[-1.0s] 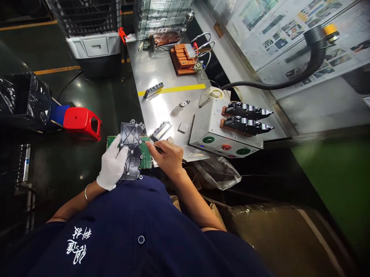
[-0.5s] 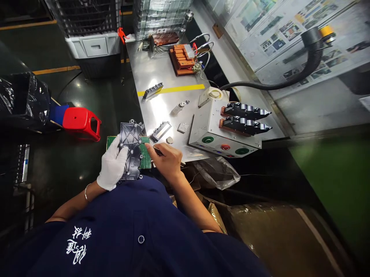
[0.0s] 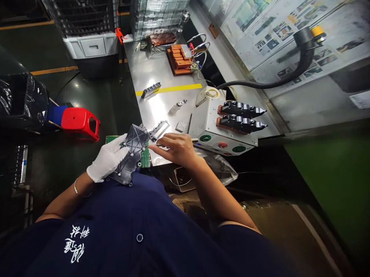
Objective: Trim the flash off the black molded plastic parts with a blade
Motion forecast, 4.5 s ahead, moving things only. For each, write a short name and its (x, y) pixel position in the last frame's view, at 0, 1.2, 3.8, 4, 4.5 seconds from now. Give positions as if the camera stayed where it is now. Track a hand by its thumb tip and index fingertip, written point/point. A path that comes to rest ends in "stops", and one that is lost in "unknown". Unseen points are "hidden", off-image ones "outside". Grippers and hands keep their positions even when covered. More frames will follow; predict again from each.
black molded plastic part: (129, 154) (127, 128) (117, 121) (111, 117) (92, 121)
small trimming blade: (160, 146) (158, 134) (145, 136) (145, 131) (149, 139)
left hand: (132, 146)/(130, 133) (129, 133)/(128, 129) unknown
right hand: (149, 146)/(160, 149) (152, 131)/(153, 135) (136, 133)/(141, 125) (145, 133)/(141, 132) (146, 138)/(143, 141)

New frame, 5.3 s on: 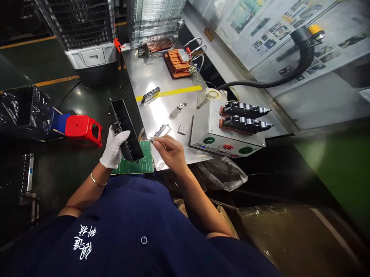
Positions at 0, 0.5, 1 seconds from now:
black molded plastic part: (125, 131) (133, 136) (130, 159)
small trimming blade: (155, 142) (148, 152) (165, 134)
left hand: (128, 131)/(124, 124) (136, 134)/(132, 127) (131, 154)/(141, 153)
right hand: (153, 143)/(149, 141) (148, 152)/(144, 151) (166, 134)/(161, 133)

